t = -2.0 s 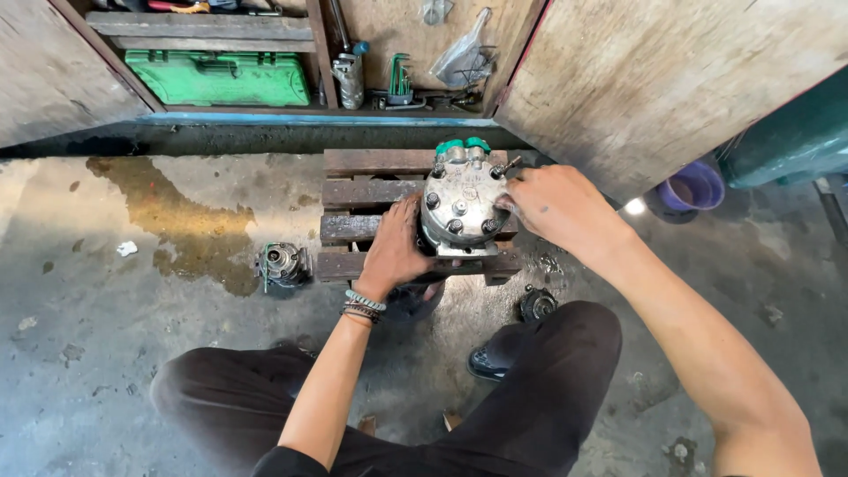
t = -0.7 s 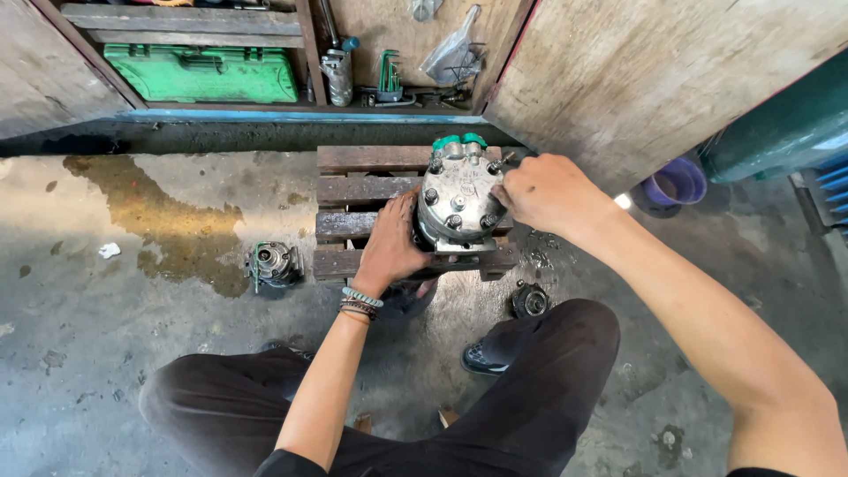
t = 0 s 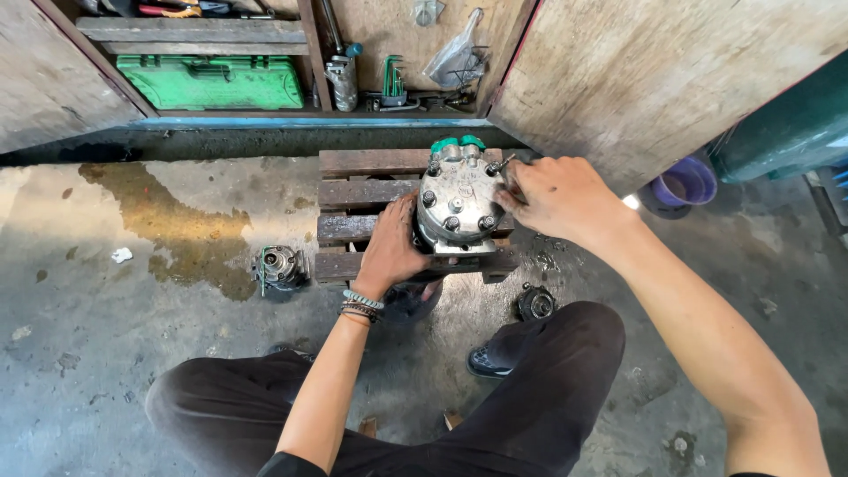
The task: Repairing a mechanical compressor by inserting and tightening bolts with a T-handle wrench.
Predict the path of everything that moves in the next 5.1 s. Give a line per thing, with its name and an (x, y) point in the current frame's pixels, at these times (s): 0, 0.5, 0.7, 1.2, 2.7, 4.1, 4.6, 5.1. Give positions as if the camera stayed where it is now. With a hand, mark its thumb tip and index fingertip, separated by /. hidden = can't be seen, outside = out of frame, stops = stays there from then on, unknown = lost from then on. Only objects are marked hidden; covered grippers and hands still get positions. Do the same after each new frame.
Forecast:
three-way T-handle socket wrench: (502, 164) (502, 164) (502, 164) (507, 161) (605, 126) (447, 119) (445, 130) (444, 131)
left hand: (439, 260)/(423, 191) (446, 260)/(423, 190) (445, 259)/(422, 192) (452, 255)/(421, 173) (438, 258)/(424, 181) (426, 180)/(433, 156) (431, 180)/(440, 159) (440, 185)/(440, 163)
right hand: (504, 196)/(528, 198) (519, 170)/(534, 195) (526, 189)/(530, 179) (484, 184)/(493, 172) (595, 143)/(609, 113) (438, 146)/(445, 131) (440, 151)/(440, 135) (454, 142)/(439, 131)

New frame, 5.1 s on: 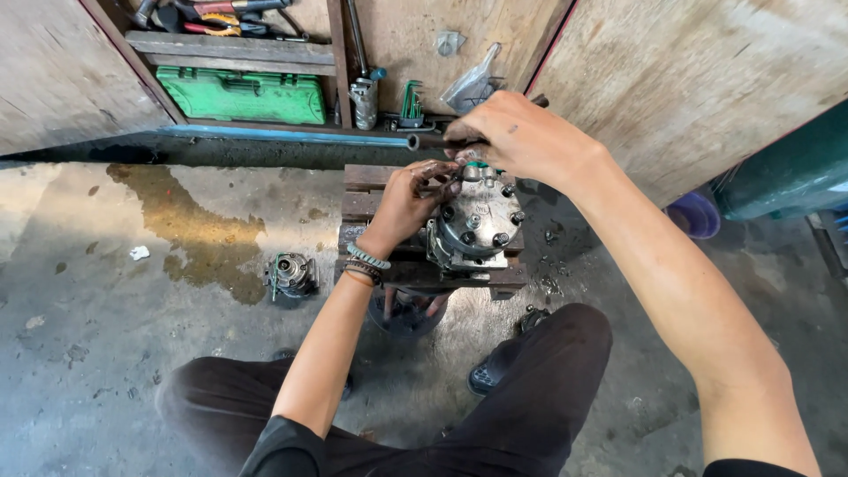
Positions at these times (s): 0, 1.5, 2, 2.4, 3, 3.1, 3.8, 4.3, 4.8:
right hand: (476, 151)/(463, 140) (462, 145)/(489, 136) (490, 128)/(474, 136) (460, 144)/(482, 131) (484, 136)/(480, 145) (486, 143)/(485, 137) (487, 133)/(465, 132) (460, 149)/(485, 160) (505, 138)/(479, 140)

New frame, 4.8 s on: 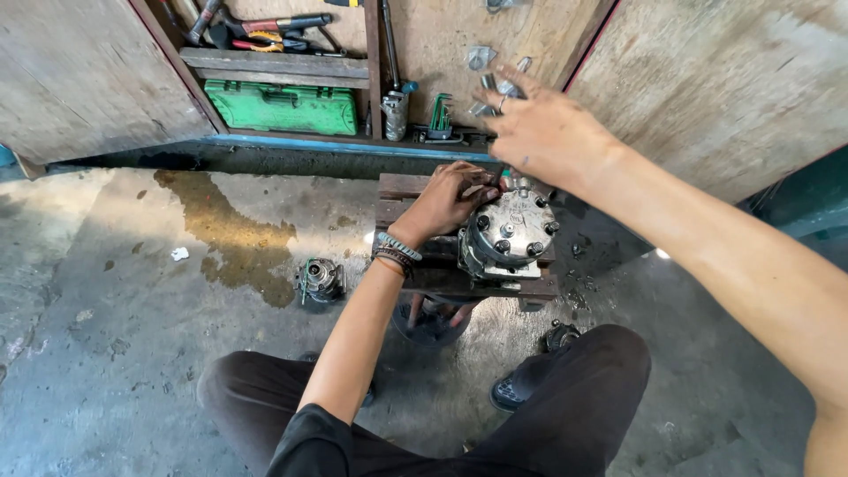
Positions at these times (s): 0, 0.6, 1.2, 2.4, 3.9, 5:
left hand: (489, 199)/(489, 181) (481, 205)/(487, 192) (486, 204)/(487, 200) (492, 198)/(495, 193) (483, 205)/(492, 187) (485, 194)/(498, 179)
right hand: (541, 153)/(514, 153) (501, 175)/(527, 165) (504, 150)/(513, 135) (509, 155)/(520, 159) (536, 144)/(531, 148) (517, 164)/(532, 152)

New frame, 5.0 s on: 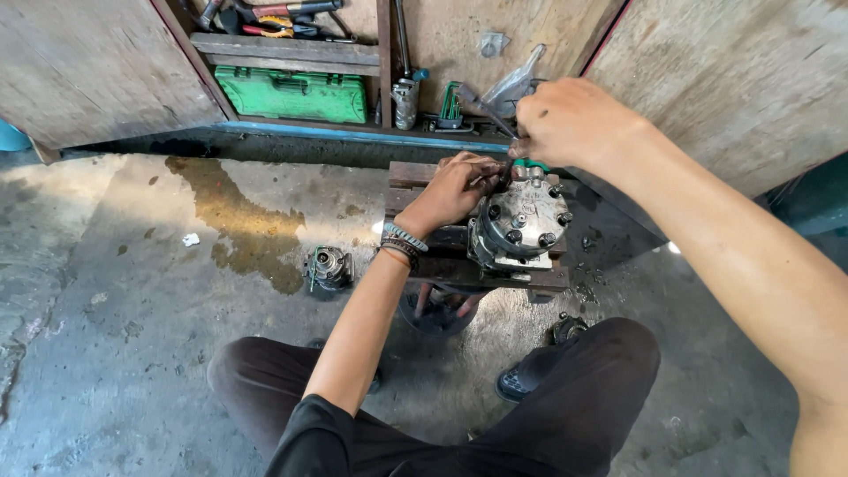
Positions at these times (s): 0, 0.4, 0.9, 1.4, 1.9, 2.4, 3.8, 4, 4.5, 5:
three-way T-handle socket wrench: (515, 136) (515, 130) (519, 146) (518, 139) (515, 150) (517, 151) (520, 144) (514, 150) stops
left hand: (491, 186)/(504, 170) (497, 188)/(497, 185) (500, 187)/(500, 189) (501, 189)/(500, 183) (495, 196)/(496, 174) (502, 194)/(502, 177) (505, 192)/(506, 181) (503, 193)/(501, 179) stops
right hand: (523, 155)/(539, 143) (515, 156)/(536, 144) (535, 157)/(538, 145) (508, 156)/(520, 147) (539, 156)/(521, 145) (543, 128)/(527, 118) (512, 151)/(539, 155) (507, 140)/(548, 157) (525, 161)/(542, 146) (528, 137)/(527, 138)

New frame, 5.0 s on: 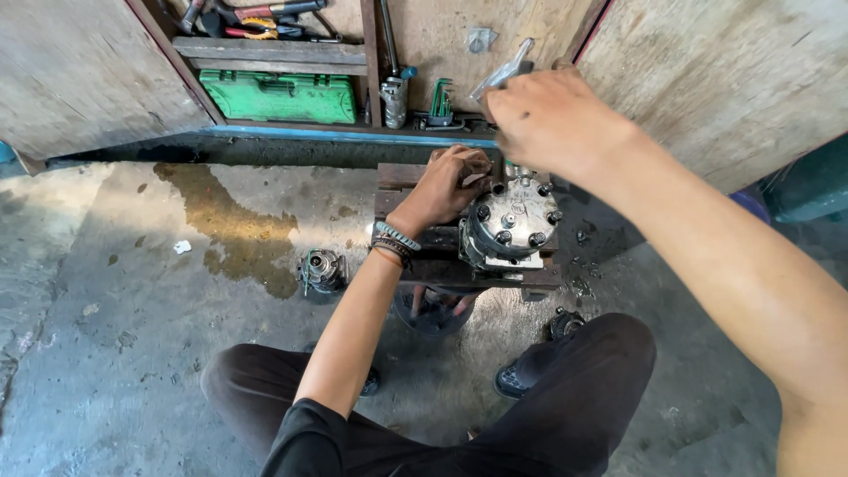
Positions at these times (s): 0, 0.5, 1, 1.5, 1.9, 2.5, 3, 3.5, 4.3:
right hand: (518, 129)/(517, 130) (498, 139)/(525, 141) (536, 114)/(492, 102) (499, 145)/(526, 147) (527, 153)/(503, 122) (513, 119)/(530, 114) (505, 151)/(529, 139) (546, 128)/(510, 115) (547, 121)/(514, 96)

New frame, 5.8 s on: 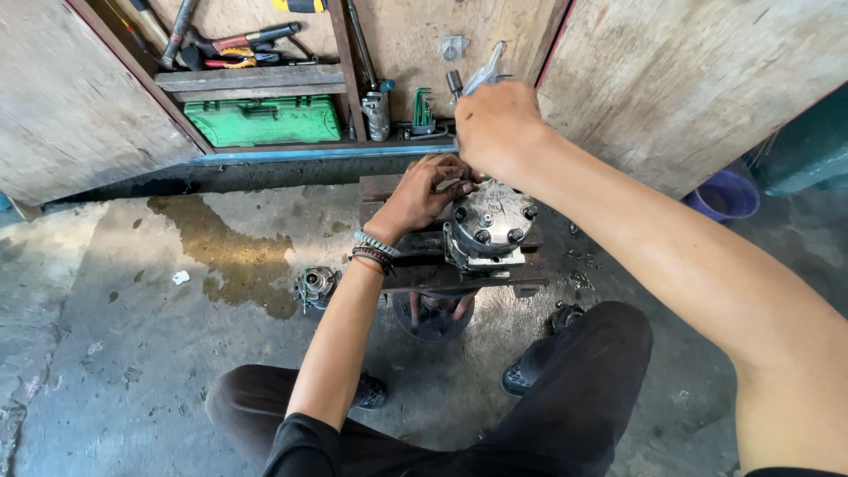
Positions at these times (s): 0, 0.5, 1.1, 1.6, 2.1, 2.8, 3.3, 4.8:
left hand: (462, 193)/(465, 174) (456, 196)/(460, 165) (462, 190)/(454, 189) (468, 189)/(465, 183) (468, 190)/(463, 186) (459, 196)/(464, 163) (448, 199)/(460, 174) (505, 270)/(439, 203)
right hand: (476, 141)/(490, 143) (489, 130)/(490, 136) (467, 174)/(489, 157) (467, 137)/(483, 143) (470, 135)/(484, 138) (484, 126)/(492, 138) (478, 144)/(489, 130) (463, 148)/(484, 134)

